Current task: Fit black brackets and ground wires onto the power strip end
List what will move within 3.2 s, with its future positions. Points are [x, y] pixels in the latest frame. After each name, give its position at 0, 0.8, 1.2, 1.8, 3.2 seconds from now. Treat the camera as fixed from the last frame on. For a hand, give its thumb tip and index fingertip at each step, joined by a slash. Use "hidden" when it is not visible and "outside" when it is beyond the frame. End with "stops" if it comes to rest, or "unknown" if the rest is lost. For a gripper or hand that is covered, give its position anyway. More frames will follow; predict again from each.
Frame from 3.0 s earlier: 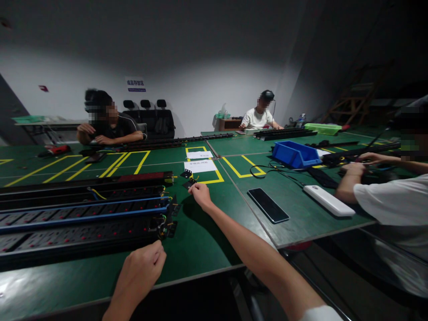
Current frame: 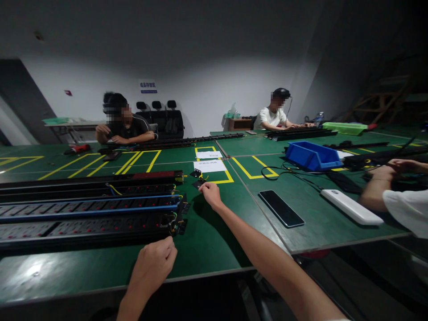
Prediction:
right hand: [205, 188]/[199, 191] [204, 191]/[204, 180] stops

